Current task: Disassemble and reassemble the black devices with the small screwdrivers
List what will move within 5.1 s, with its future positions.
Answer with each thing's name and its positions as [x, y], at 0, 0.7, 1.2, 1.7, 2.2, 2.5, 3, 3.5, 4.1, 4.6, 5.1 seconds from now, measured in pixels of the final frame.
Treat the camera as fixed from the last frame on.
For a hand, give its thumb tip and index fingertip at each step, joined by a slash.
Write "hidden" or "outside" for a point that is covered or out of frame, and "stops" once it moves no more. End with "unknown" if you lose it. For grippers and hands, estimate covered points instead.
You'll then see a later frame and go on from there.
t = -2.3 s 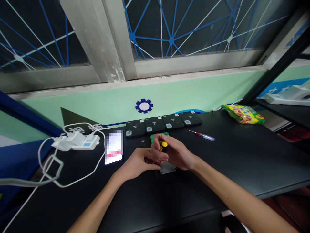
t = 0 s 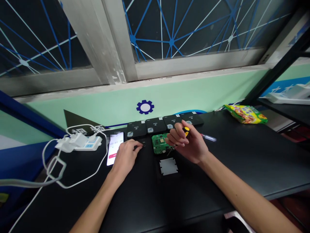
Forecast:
yellow and black screwdriver: [181, 138] [188, 138] [228, 163] [199, 144] [196, 144] [196, 144] [210, 151] stops
notched silver metal plate: [169, 166] [169, 166] [169, 166] [169, 166] [169, 167] [169, 167] [164, 157] [168, 150] [168, 150] [169, 152] [169, 153]
left hand: [140, 147]/[143, 148] [139, 148]/[144, 143] [140, 148]/[144, 144] [157, 153]/[157, 154] [168, 175]/[170, 161] [168, 175]/[170, 160] [164, 165]/[163, 150] [162, 152]/[164, 144] [162, 155]/[163, 142] [162, 156]/[164, 145] [162, 158]/[164, 145]
right hand: [182, 119]/[186, 139] [191, 123]/[188, 136] [220, 135]/[213, 149] [202, 151]/[200, 147] [200, 148]/[198, 144] [198, 146]/[195, 139] [172, 150]/[170, 156] [175, 144]/[171, 149] [176, 147]/[172, 150] stops

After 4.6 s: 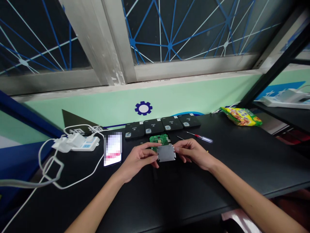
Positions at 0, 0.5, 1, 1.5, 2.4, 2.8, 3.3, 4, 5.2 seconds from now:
notched silver metal plate: [166, 153] [167, 153] [166, 153] [166, 153] [166, 154] [164, 156] [164, 158] [164, 159] [164, 155]
left hand: [160, 156]/[161, 145] [160, 158]/[162, 145] [160, 159]/[162, 147] [160, 159]/[162, 147] [159, 160]/[161, 148] [164, 170]/[164, 146] [165, 169]/[166, 151] [165, 171]/[166, 152] [167, 168]/[164, 148]
right hand: [174, 150]/[170, 151] [174, 150]/[170, 151] [174, 150]/[170, 151] [174, 150]/[170, 152] [174, 150]/[170, 152] [173, 152]/[169, 154] [172, 155]/[170, 157] [173, 157]/[169, 158] [173, 152]/[170, 153]

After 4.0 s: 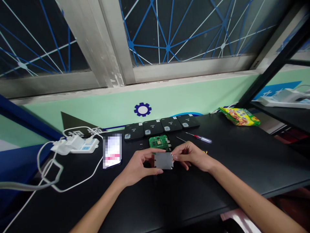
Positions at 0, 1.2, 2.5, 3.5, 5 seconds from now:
left hand: [165, 173]/[166, 153] [166, 169]/[164, 149] [165, 168]/[161, 148] [165, 168]/[161, 150] [164, 168]/[163, 152]
right hand: [173, 159]/[169, 159] [172, 153]/[170, 155] [172, 153]/[166, 150] [173, 152]/[167, 150] [173, 155]/[165, 148]

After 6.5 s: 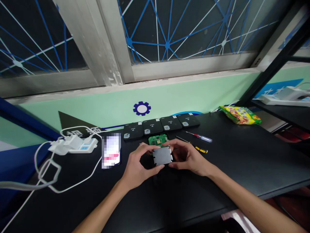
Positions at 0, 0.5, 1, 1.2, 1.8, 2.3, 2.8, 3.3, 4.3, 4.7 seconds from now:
notched silver metal plate: [163, 156] [160, 158] [158, 161] [160, 162] [163, 153] [163, 154] [164, 155] [165, 157] [165, 154] [167, 154]
left hand: [162, 165]/[160, 149] [164, 167]/[161, 151] [163, 166]/[165, 150] [163, 169]/[167, 153] [156, 155]/[160, 144] [157, 159]/[161, 146] [158, 161]/[159, 148] [158, 163]/[161, 150] [164, 165]/[161, 149] [164, 166]/[161, 149]
right hand: [170, 167]/[164, 147] [166, 169]/[162, 152] [168, 158]/[162, 157] [168, 159]/[162, 160] [172, 151]/[167, 151] [172, 151]/[166, 147] [173, 151]/[166, 146] [173, 153]/[166, 149] [170, 168]/[165, 143] [169, 167]/[165, 147]

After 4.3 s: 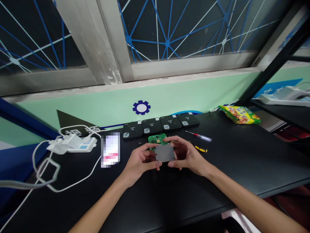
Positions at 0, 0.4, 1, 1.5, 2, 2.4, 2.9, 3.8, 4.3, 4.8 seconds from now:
notched silver metal plate: [165, 153] [166, 153] [168, 156] [166, 157] [165, 157] [168, 154] [165, 167] stops
left hand: [164, 164]/[161, 148] [164, 165]/[161, 148] [162, 157]/[161, 151] [160, 155]/[159, 155] [161, 156]/[159, 157] [160, 166]/[156, 160] [163, 187]/[157, 164] [152, 150]/[149, 153] [141, 147]/[143, 146] [143, 147]/[145, 148]
right hand: [170, 167]/[165, 142] [169, 166]/[165, 146] [168, 166]/[162, 146] [165, 167]/[163, 142] [165, 168]/[162, 151] [168, 162]/[166, 148] [167, 177]/[161, 162] [167, 171]/[161, 160] [177, 145]/[172, 142] [179, 142]/[175, 140]

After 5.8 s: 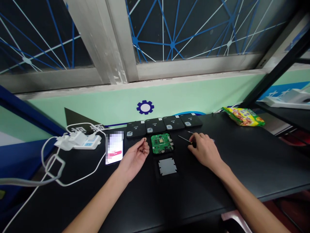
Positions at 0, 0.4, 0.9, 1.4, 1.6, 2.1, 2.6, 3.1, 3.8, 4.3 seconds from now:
yellow and black screwdriver: [192, 143] [185, 139] [184, 143] [183, 142] [183, 142] [183, 142] [184, 144] [189, 138] [177, 135] [174, 133]
tiny screw: [145, 138] [151, 141] [157, 144] [159, 146] [159, 147] [159, 148] [160, 151] hidden hidden hidden
left hand: [144, 139]/[145, 139] [151, 142]/[152, 142] [155, 145]/[157, 146] [158, 148]/[159, 147] [157, 148]/[159, 147] [158, 150]/[159, 148] [159, 151]/[160, 151] [162, 154]/[163, 152] [151, 147]/[155, 142] [150, 143]/[155, 140]
right hand: [191, 144]/[192, 143] [186, 139]/[181, 136] [183, 145]/[184, 141] [186, 142]/[184, 140] [186, 142]/[184, 140] [185, 142]/[183, 140] [185, 146]/[185, 142] [186, 142]/[188, 135] [181, 132]/[175, 140] [180, 134]/[174, 142]

